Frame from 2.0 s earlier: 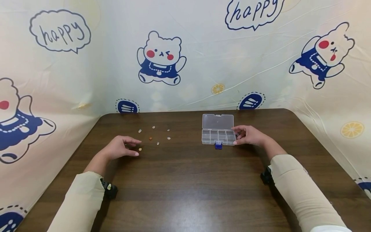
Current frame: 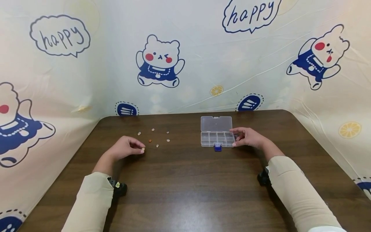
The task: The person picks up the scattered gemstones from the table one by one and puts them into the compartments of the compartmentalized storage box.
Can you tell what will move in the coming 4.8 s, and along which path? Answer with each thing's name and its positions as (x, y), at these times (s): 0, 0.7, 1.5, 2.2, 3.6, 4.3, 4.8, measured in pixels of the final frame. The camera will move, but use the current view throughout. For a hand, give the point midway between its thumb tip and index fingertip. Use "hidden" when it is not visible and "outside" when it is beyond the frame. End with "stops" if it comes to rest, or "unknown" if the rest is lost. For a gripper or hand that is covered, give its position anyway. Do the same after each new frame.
small yellow gemstone: (143, 150) (162, 145) (183, 139) (195, 132) (203, 134) (206, 136) (206, 136)
left hand: (138, 151) (158, 145) (178, 140) (191, 133) (198, 135) (192, 133) (185, 134)

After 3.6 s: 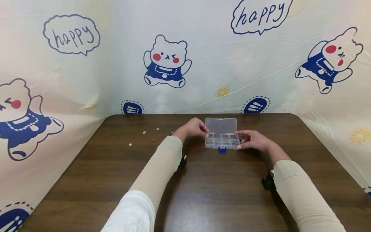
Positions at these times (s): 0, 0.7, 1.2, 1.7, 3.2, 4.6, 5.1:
left hand: (203, 136) (197, 134) (190, 134) (183, 135) (158, 145) (156, 147) (159, 146)

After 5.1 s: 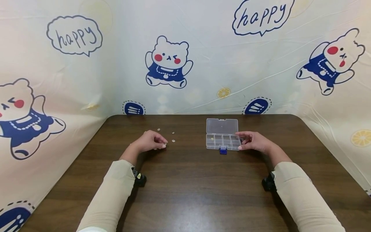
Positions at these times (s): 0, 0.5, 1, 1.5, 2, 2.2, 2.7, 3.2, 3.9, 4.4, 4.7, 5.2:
pale white gemstone: (165, 146) (170, 143) (177, 140) (183, 140) (190, 140) (193, 140) (201, 138) (210, 138) (216, 137) (217, 137) stops
left hand: (160, 146) (167, 143) (173, 140) (179, 140) (186, 140) (189, 140) (197, 138) (206, 138) (212, 138) (213, 138) (213, 137) (213, 134)

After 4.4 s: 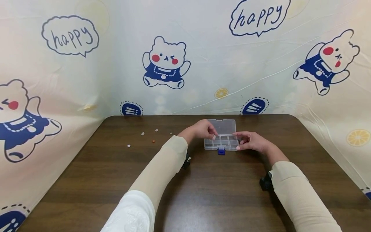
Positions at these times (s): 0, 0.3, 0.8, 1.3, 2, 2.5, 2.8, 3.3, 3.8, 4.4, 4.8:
left hand: (211, 138) (211, 137) (210, 135) (207, 135) (200, 137) (191, 137) (185, 138) (176, 139) (168, 139) (165, 142) (165, 143)

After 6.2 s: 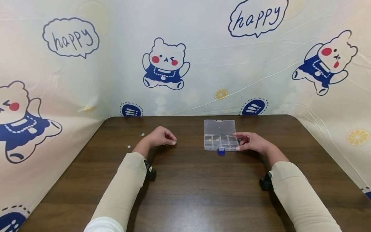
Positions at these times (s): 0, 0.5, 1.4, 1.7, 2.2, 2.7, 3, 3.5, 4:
pale white gemstone: (174, 142) (180, 142) (190, 143) (195, 141) (203, 141) (213, 138) (218, 136) (222, 135) (221, 137)
left hand: (170, 143) (176, 143) (186, 144) (190, 143) (199, 142) (209, 138) (214, 137) (219, 136) (218, 136)

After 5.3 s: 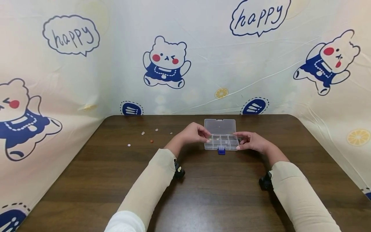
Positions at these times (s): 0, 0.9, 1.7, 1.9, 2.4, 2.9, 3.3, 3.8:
left hand: (204, 139) (193, 137) (181, 138) (178, 138) (170, 139) (161, 140) (154, 139) (148, 140)

